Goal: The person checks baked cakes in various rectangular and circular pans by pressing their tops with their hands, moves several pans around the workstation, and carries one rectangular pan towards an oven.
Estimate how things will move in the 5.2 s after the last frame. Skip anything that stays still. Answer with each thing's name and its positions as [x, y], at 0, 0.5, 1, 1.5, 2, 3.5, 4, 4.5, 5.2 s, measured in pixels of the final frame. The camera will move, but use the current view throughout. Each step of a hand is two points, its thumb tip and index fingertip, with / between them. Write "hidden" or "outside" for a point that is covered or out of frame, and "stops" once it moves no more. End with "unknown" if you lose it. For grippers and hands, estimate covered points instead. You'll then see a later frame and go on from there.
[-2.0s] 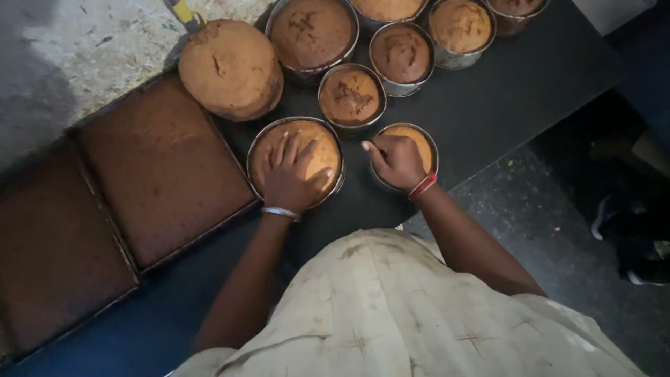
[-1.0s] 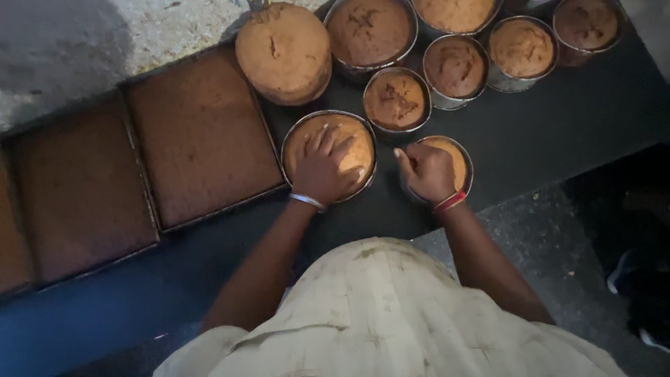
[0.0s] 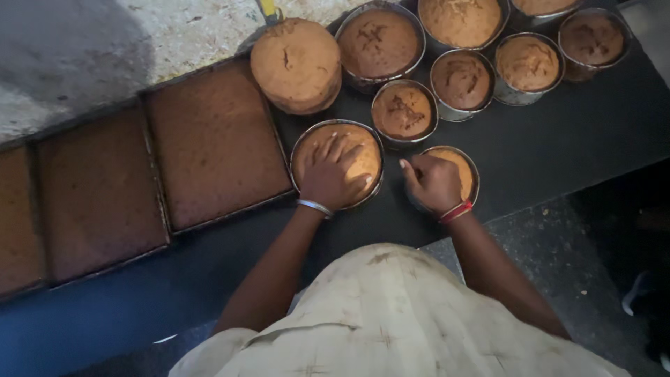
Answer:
left hand: [367, 180]/[360, 147] [366, 175]/[350, 135] [365, 171]/[347, 135] [363, 172]/[345, 137] [366, 172]/[345, 138] [38, 308]/outside [58, 283]/[24, 268] [45, 286]/[9, 271] [66, 278]/[43, 259]
right hand: [403, 164]/[417, 175] [413, 158]/[427, 134] [416, 158]/[423, 141] [416, 159]/[423, 142] [417, 163]/[423, 145] [158, 334]/[161, 306] [138, 328]/[128, 311] [124, 329]/[117, 304] [141, 307]/[135, 288]

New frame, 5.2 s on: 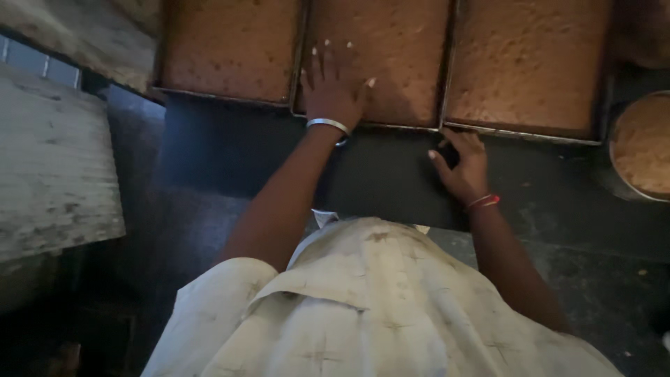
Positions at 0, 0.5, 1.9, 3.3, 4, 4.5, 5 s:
left hand: [370, 85]/[352, 53] [366, 82]/[341, 43] [363, 87]/[338, 50] [373, 158]/[367, 104] [376, 25]/outside [376, 20]/outside [366, 65]/[348, 29]
right hand: [433, 154]/[441, 132] [429, 155]/[434, 132] [424, 154]/[433, 135] [425, 157]/[431, 121] [383, 45]/[387, 5] [384, 41]/outside [370, 80]/[376, 38]

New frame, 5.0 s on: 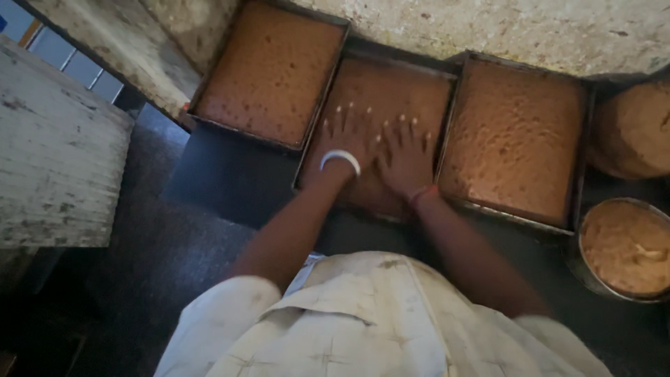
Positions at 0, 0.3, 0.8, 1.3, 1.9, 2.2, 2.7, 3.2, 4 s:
left hand: [377, 140]/[368, 110] [364, 179]/[354, 144] [364, 177]/[354, 141] [369, 154]/[360, 121] [371, 151]/[362, 118] [377, 124]/[367, 93] [379, 115]/[370, 87] [371, 134]/[362, 103] [357, 166]/[348, 133]
right hand: [379, 152]/[388, 121] [363, 194]/[371, 160] [363, 194]/[371, 158] [371, 170]/[376, 138] [372, 166]/[378, 134] [380, 139]/[383, 108] [378, 129]/[386, 99] [373, 149]/[380, 122] [416, 101]/[426, 60]

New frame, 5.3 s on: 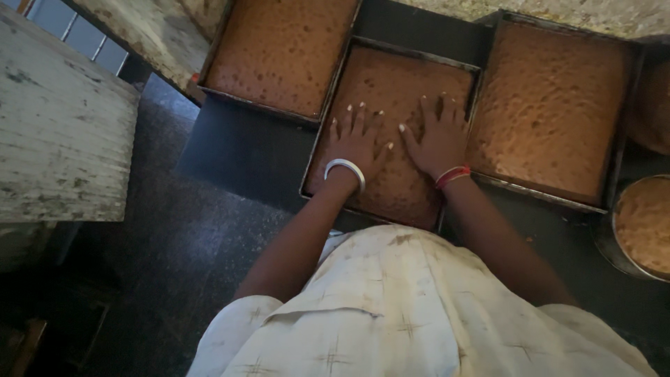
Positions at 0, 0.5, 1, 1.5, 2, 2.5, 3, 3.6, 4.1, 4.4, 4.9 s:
right hand: [402, 128]/[425, 96] [415, 121]/[469, 92] [418, 125]/[452, 98] [422, 133]/[448, 109] [430, 122]/[459, 100] [438, 128]/[454, 110] [433, 133]/[445, 105] [428, 130]/[448, 98] [429, 130]/[441, 105] [436, 127]/[446, 104] [446, 130]/[448, 120]

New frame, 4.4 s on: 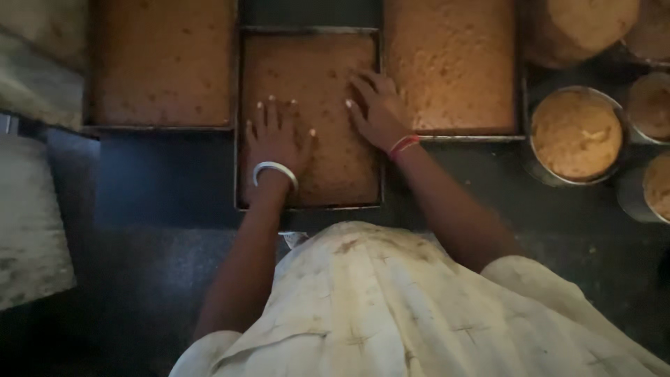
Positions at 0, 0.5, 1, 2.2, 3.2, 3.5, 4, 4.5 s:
right hand: [350, 103]/[353, 77] [360, 104]/[359, 93] [388, 205]/[391, 172] [394, 177]/[401, 165] [421, 140]/[417, 118] [432, 132]/[427, 121] [425, 166]/[408, 142] [387, 173]/[366, 165]

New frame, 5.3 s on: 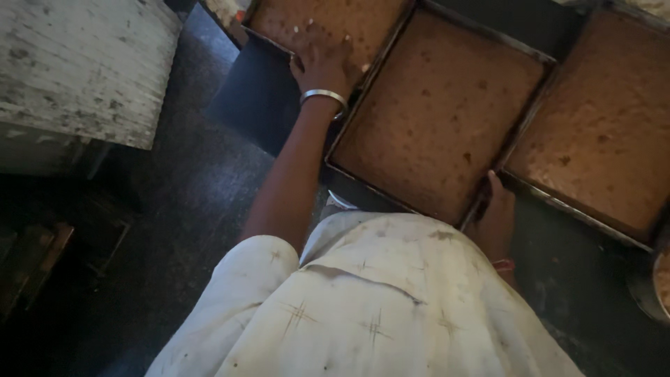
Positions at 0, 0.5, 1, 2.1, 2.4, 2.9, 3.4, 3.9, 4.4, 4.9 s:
rectangular pan of dark brown cake: [440, 117] [440, 117] [440, 117] [440, 117] [440, 117] [440, 117] [440, 117] [440, 117] [440, 117] [506, 56]
rectangular pan of golden brown cake: [330, 21] [330, 21] [330, 21] [330, 21] [330, 21] outside [374, 14] [296, 92] [292, 121] [283, 156]
left hand: [363, 69]/[349, 38] [359, 66]/[343, 35] [383, 138]/[389, 89] [496, 96]/[514, 50] [441, 83]/[439, 47] [377, 98]/[369, 50] [353, 122]/[338, 86] [283, 169]/[274, 166] [269, 192]/[267, 194] [235, 229]/[241, 226]
right hand: [477, 204]/[492, 173] [470, 201]/[487, 169] [467, 215]/[492, 191] [521, 85]/[538, 64] [518, 82]/[532, 68] [532, 89]/[541, 77] [496, 117]/[517, 95] [460, 161]/[475, 122] [457, 149]/[480, 102] [438, 134]/[443, 97]

